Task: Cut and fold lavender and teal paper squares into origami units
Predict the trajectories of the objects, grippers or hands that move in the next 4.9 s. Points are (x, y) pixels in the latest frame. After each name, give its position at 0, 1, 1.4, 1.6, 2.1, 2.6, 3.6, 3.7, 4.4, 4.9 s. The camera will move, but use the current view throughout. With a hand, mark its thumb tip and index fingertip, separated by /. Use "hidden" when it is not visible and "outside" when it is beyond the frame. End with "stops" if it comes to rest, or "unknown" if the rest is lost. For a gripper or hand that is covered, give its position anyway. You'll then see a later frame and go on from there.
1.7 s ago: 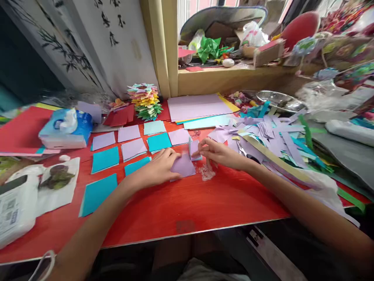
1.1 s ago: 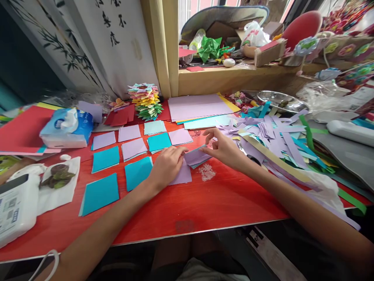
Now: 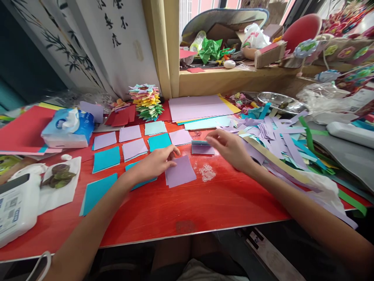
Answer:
lavender paper square: (181, 171) (187, 164) (187, 160) (189, 159) (191, 164) (191, 165) (193, 160) (194, 159) (195, 162) (194, 166)
left hand: (177, 162)/(179, 158) (192, 160)/(191, 158) (189, 155)/(188, 149) (190, 155)/(189, 150) (191, 153)/(189, 153) (190, 154)/(189, 155) (195, 160)/(192, 162) (195, 161)/(193, 161) (186, 152)/(195, 151) (191, 156)/(193, 151)
right hand: (206, 138)/(206, 141) (193, 159)/(187, 166) (197, 151)/(193, 156) (199, 148)/(192, 154) (197, 154)/(194, 158) (197, 153)/(194, 159) (201, 149)/(200, 155) (202, 148)/(201, 153) (196, 157)/(191, 154) (194, 157)/(194, 164)

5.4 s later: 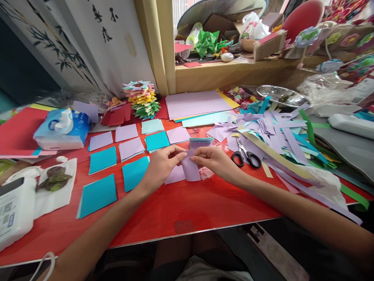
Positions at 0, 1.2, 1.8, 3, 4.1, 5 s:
lavender paper square: (191, 166) (193, 162) (193, 161) (190, 167) (199, 171) (206, 153)
left hand: (188, 152)/(188, 156) (195, 157)/(184, 163) (196, 158)/(187, 167) (185, 151)/(185, 161) (199, 167)/(196, 172) (196, 163)/(194, 172)
right hand: (191, 158)/(191, 163) (193, 152)/(195, 159) (194, 149)/(198, 158) (190, 163)/(191, 166) (195, 152)/(195, 158) (211, 130)/(212, 139)

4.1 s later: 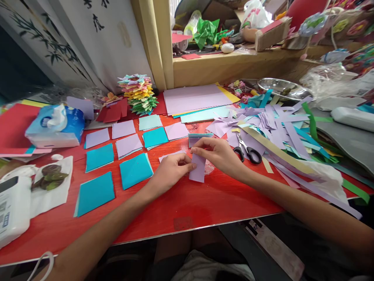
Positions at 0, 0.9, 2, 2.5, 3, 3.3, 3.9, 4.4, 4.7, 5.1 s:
lavender paper square: (198, 167) (205, 149) (183, 141) (185, 139) (181, 139) (177, 136) (174, 132) (177, 135) stops
black-handled scissors: (245, 149) (245, 149) (242, 152) (246, 157) (246, 156) (243, 153) (204, 148) stops
left hand: (198, 163)/(195, 168) (195, 159)/(192, 168) (186, 150)/(185, 146) (182, 146)/(181, 150) (178, 145)/(175, 142) (173, 140)/(173, 135) (170, 136)/(171, 132) (173, 137)/(175, 136) (173, 138)/(175, 136) (170, 134)/(176, 135)
right hand: (194, 148)/(194, 154) (210, 125)/(212, 134) (242, 155)/(248, 150) (255, 160)/(254, 151) (250, 160)/(247, 153) (233, 164)/(224, 147) (199, 154)/(192, 150) stops

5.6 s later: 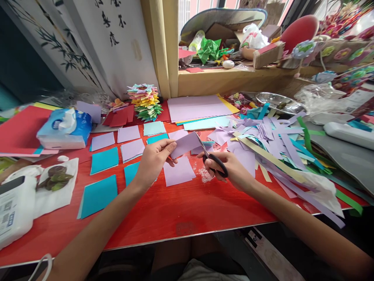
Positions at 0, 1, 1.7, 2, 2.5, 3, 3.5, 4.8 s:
lavender paper square: (185, 144) (184, 146) (185, 150) (182, 158) (179, 161) (179, 164) (180, 164) (181, 168)
black-handled scissors: (209, 156) (209, 158) (208, 159) (205, 164) (204, 167) stops
left hand: (177, 143)/(182, 143) (176, 142)/(183, 145) (183, 148)/(184, 150) (188, 152)/(188, 154) (187, 151)/(186, 156) (188, 153)/(186, 158) (187, 152)/(185, 158) (190, 156)/(188, 163)
right hand: (204, 161)/(197, 159) (204, 163)/(197, 158) (203, 163)/(197, 161) (199, 171)/(193, 166) (198, 175)/(191, 169) (198, 176)/(193, 173) (197, 178)/(193, 176) (195, 178)/(192, 175)

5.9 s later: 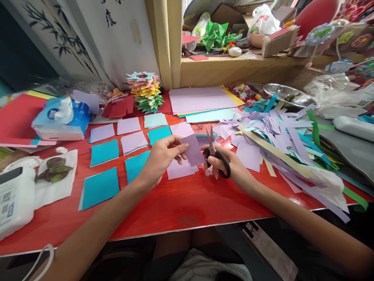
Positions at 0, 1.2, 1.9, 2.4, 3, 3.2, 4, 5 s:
lavender paper square: (192, 150) (186, 139) (187, 139) (189, 142) (192, 145) (194, 148) (195, 146) (193, 163)
left hand: (192, 143)/(191, 146) (186, 138)/(182, 141) (187, 138)/(185, 140) (190, 141)/(188, 142) (194, 145)/(192, 146) (196, 146)/(192, 149) (194, 148)/(189, 141) (199, 153)/(202, 149)
right hand: (206, 157)/(201, 151) (205, 165)/(199, 160) (203, 167)/(205, 164) (203, 164)/(204, 163) (203, 164)/(204, 165) (205, 160)/(203, 165) (204, 164)/(205, 158) (207, 161)/(209, 151)

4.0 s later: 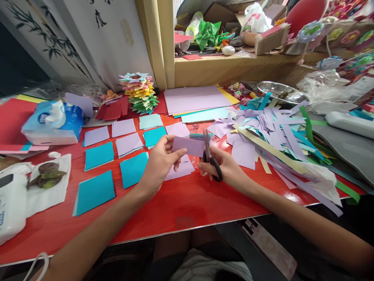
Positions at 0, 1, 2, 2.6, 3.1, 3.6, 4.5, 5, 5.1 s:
lavender paper square: (189, 147) (187, 163) (177, 151) (178, 152) (178, 152) (179, 161) (179, 156) (183, 157) (183, 156)
black-handled scissors: (209, 158) (213, 154) (204, 163) (203, 163) (229, 144) (246, 151) (249, 150) stops
left hand: (188, 148)/(182, 142) (193, 154)/(196, 150) (182, 141)/(181, 144) (182, 140)/(181, 143) (180, 140)/(181, 146) (182, 152)/(184, 156) (181, 148)/(185, 149) (185, 146)/(187, 148) (186, 146)/(187, 148)
right hand: (198, 165)/(199, 158) (201, 162)/(203, 151) (194, 172)/(193, 171) (196, 172)/(197, 173) (219, 150)/(219, 144) (249, 145)/(247, 141) (238, 148)/(235, 150) (191, 159)/(183, 146) (193, 152)/(184, 144)

